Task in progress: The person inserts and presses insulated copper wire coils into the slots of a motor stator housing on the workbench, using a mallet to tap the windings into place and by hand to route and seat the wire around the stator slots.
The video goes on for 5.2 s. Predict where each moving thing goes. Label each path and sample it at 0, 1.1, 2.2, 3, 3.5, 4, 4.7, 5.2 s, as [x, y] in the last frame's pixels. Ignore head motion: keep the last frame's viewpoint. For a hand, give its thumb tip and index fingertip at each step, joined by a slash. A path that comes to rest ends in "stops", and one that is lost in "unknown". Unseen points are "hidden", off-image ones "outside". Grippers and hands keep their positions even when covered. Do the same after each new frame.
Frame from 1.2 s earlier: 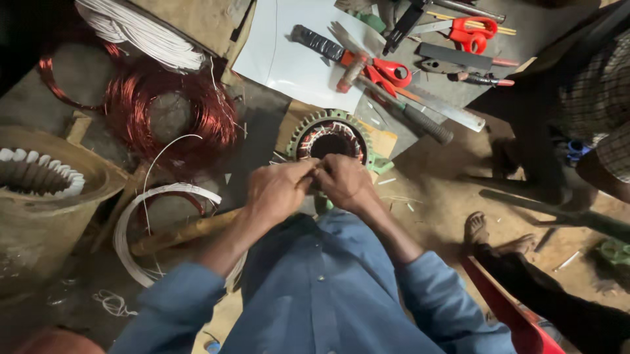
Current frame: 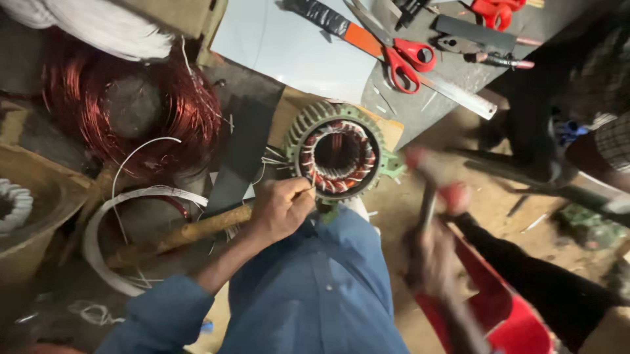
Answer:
red-headed mallet with metal handle: [427, 211] [377, 208] [361, 225] [378, 233] [383, 246] [404, 205] [397, 218] [417, 182]
left hand: [309, 191]/[305, 196] [319, 182]/[315, 184] [319, 204]/[308, 208] [321, 203]/[312, 207] [318, 190]/[314, 196] [318, 194]/[314, 200] [326, 188]/[324, 193] [326, 181]/[327, 185]
right hand: [412, 242]/[410, 230] [375, 221]/[363, 225] [375, 233]/[364, 263] [393, 238]/[391, 266] [375, 247]/[373, 255] [410, 222]/[413, 253] [404, 219]/[414, 249] [425, 193]/[451, 195]

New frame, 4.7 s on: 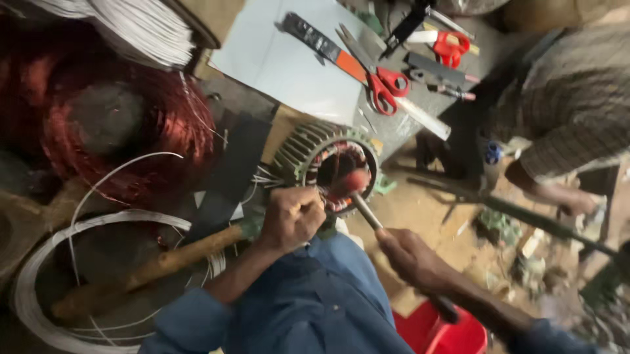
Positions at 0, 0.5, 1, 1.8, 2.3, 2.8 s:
red-headed mallet with metal handle: [379, 228] [394, 194] [356, 213] [332, 241] [339, 221] [371, 120]
left hand: [320, 203]/[316, 207] [320, 196]/[319, 200] [295, 197]/[294, 205] [306, 188]/[299, 195] [287, 180]/[278, 187] [256, 182]/[254, 190]
right hand: [385, 228]/[394, 255] [401, 204]/[420, 205] [358, 216]/[349, 245] [337, 248]/[339, 255] [342, 229]/[345, 234] [325, 156]/[320, 149]

